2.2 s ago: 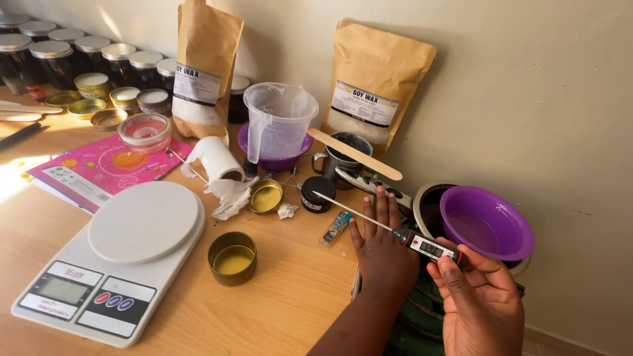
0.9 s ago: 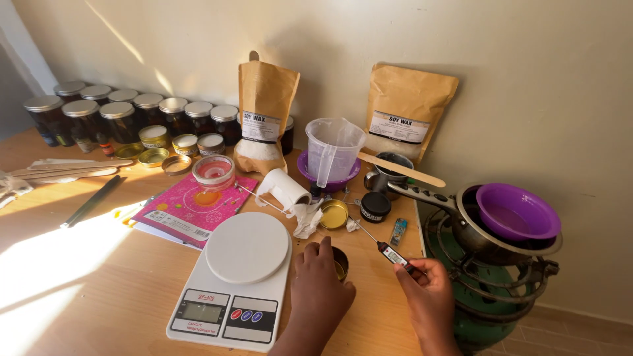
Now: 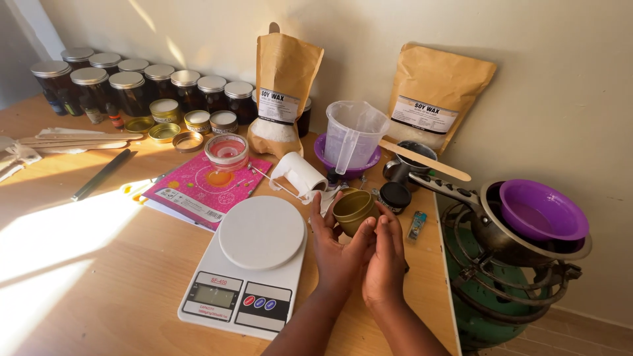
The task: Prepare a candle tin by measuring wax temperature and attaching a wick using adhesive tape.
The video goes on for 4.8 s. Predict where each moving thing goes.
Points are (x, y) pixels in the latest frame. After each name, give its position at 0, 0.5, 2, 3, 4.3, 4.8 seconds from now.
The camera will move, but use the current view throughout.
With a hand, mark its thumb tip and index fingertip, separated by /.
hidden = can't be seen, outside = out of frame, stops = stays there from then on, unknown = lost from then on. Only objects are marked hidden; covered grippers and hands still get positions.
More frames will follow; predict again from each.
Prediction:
gold candle tin: (355, 213) (356, 206) (377, 210) (364, 202) (382, 206) (375, 211)
white adhesive tape roll: (226, 149) (226, 149) (226, 149) (226, 149) (303, 207) (283, 221)
white digital kitchen scale: (250, 263) (250, 263) (250, 263) (250, 263) (250, 263) (208, 259)
pink notebook: (208, 185) (208, 185) (208, 185) (208, 185) (208, 185) (196, 177)
left hand: (371, 223)/(319, 194) (366, 223)/(335, 196) (369, 224)/(350, 196) (356, 218)/(335, 196) (305, 220)/(305, 207) (291, 249)/(287, 243)
right hand: (385, 217)/(381, 201) (382, 216)/(371, 202) (383, 221)/(383, 208) (372, 221)/(377, 201) (385, 225)/(384, 206) (377, 228)/(375, 208)

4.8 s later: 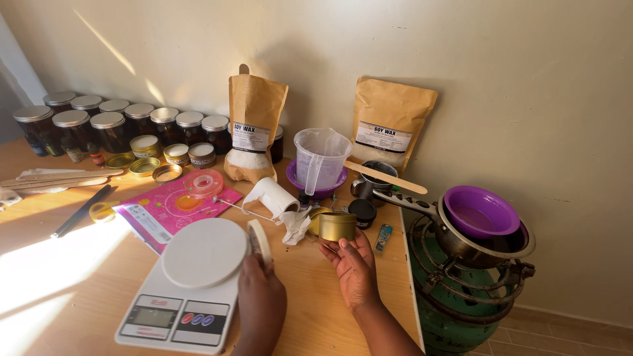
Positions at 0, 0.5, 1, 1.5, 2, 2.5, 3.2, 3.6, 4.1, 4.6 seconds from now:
gold candle tin: (337, 226) (327, 233) (327, 227) (303, 252) (305, 259) stops
white adhesive tape roll: (259, 243) (261, 201) (270, 202) (269, 201) (285, 203) (292, 207) (291, 213) (298, 220) (297, 231) (272, 231)
left hand: (267, 269)/(264, 263) (276, 221)/(273, 213) (282, 224)/(282, 215) (278, 218)/(283, 218) (295, 229)/(299, 224) (295, 241)/(300, 232) (297, 239)/(301, 233) (297, 243)/(300, 240) (285, 247)/(291, 247) (234, 229)/(240, 248)
right hand: (343, 242)/(342, 224) (330, 250)/(339, 217) (329, 245)/(342, 216) (299, 274)/(313, 245) (307, 263)/(310, 228) (301, 225)/(304, 209) (311, 231)/(310, 224) (315, 232)/(316, 235) (344, 222)/(343, 223) (351, 218)/(347, 219)

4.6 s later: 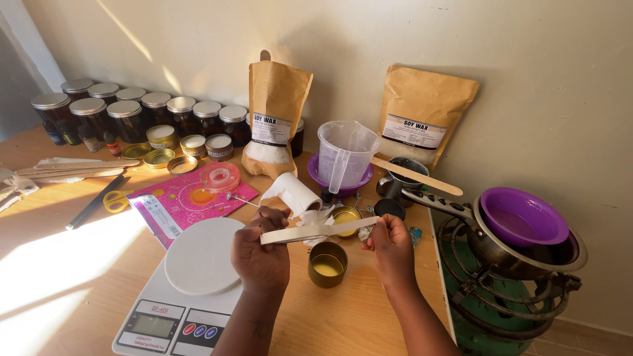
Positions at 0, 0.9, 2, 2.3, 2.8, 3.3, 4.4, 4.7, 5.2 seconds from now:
white adhesive tape roll: (295, 233) (302, 253) (288, 269) (289, 255) (288, 268) (293, 272) (311, 286) (315, 290) (323, 293)
yellow-handled scissors: (119, 200) (119, 200) (122, 191) (123, 190) (84, 163) (225, 162) (287, 250) (292, 248) (320, 243)
left hand: (255, 231)/(262, 252) (315, 219)/(320, 222) (115, 213)/(115, 194) (130, 196)/(116, 193) (105, 179)/(67, 166) (231, 186)/(245, 185) (335, 234)/(327, 232) (330, 241)/(330, 238) (343, 247)/(332, 255)
right hand: (379, 221)/(375, 221) (308, 205)/(306, 204) (305, 211)/(301, 210) (324, 205)/(321, 206) (316, 212)/(314, 215) (327, 220)/(325, 224) (338, 222)/(336, 221) (324, 239)/(312, 214) (332, 235)/(322, 234)

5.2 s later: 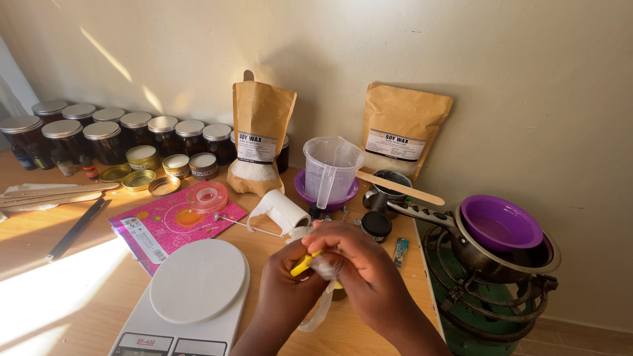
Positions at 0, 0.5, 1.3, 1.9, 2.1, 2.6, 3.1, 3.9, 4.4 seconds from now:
white adhesive tape roll: (316, 311) (299, 297) (294, 294) (299, 293) (295, 287) (291, 284) (291, 296) (292, 308) (293, 301)
yellow-handled scissors: (313, 261) (348, 241) (301, 257) (315, 264) (332, 246) (341, 270) (335, 267) (333, 265) (332, 256)
left hand: (334, 263)/(324, 271) (315, 246)/(315, 240) (287, 232)/(286, 228) (303, 241)/(301, 234) (305, 243)/(303, 235) (287, 232)/(285, 223) (297, 239)/(300, 236) (302, 242)/(304, 242) (293, 238)/(296, 234)
right hand: (324, 252)/(314, 251) (361, 247)/(349, 233) (323, 264)/(332, 242) (325, 289)/(327, 243) (331, 281)/(348, 239) (346, 317)/(343, 258) (367, 301)/(348, 254) (367, 299)/(343, 252) (368, 275)/(338, 256)

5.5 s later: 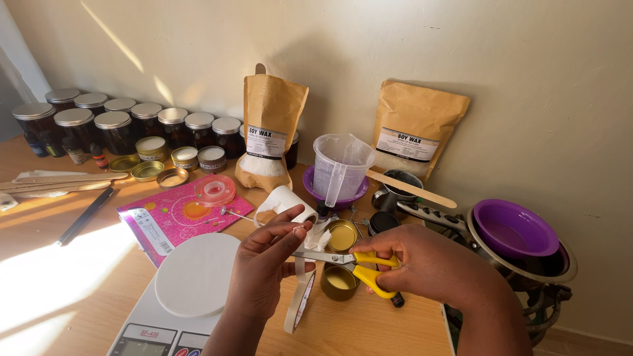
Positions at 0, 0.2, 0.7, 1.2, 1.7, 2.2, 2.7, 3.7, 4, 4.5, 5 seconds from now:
white adhesive tape roll: (300, 303) (299, 302) (300, 305) (298, 303) (293, 303) (296, 303) (294, 303) (292, 302) (288, 302) (289, 300) (292, 291)
yellow-handled scissors: (344, 259) (347, 258) (348, 257) (346, 258) (346, 259) (346, 258) (348, 259) (331, 266) (332, 266) (334, 262) (337, 258)
left hand: (303, 233)/(306, 229) (302, 234)/(306, 229) (301, 231)/(303, 230) (296, 228)/(301, 225) (293, 226)/(298, 224) (293, 225)/(300, 224) (289, 223)/(296, 224) (295, 227)/(298, 227) (293, 227)/(298, 226) (296, 226)/(303, 219) (296, 222)/(292, 225)
right hand: (381, 278)/(350, 249) (382, 277)/(350, 250) (380, 278)/(350, 250) (366, 290)/(347, 251) (365, 294)/(347, 256) (364, 297)/(350, 250) (369, 305)/(349, 249) (347, 309)/(335, 264) (350, 308)/(336, 265) (348, 303)/(335, 266) (350, 301)/(340, 267)

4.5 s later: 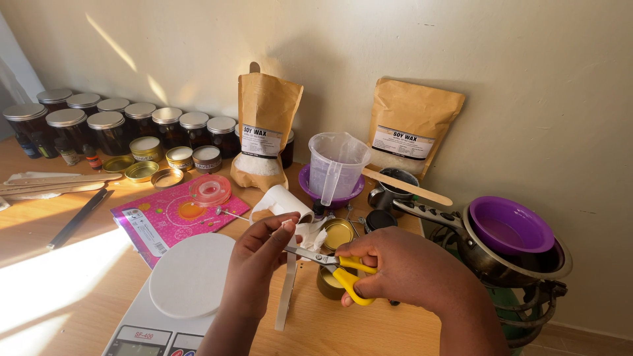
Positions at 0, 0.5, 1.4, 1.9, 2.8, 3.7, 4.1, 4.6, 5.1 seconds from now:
white adhesive tape roll: (285, 300) (287, 291) (292, 285) stops
yellow-handled scissors: (328, 261) (331, 258) (334, 252) (339, 249) (345, 248) (318, 350) stops
small piece of white tape: hidden hidden (294, 248) (294, 248) (287, 247) (310, 232) (313, 236) (308, 239) (310, 228)
left hand: (291, 225)/(298, 219) (291, 222)/(287, 225) (292, 220)/(289, 228) (292, 220)/(291, 230) (288, 219)/(286, 230) (310, 239)/(287, 227) (314, 242)/(286, 228) (313, 243)/(285, 229) (299, 237)/(289, 233)
right hand: (343, 302)/(330, 265) (345, 300)/(335, 266) (351, 298)/(339, 257) (353, 295)/(347, 271) (335, 270)/(333, 254) (327, 248)/(324, 223) (313, 234)/(308, 220) (311, 230)/(302, 233) (319, 223)/(310, 215)

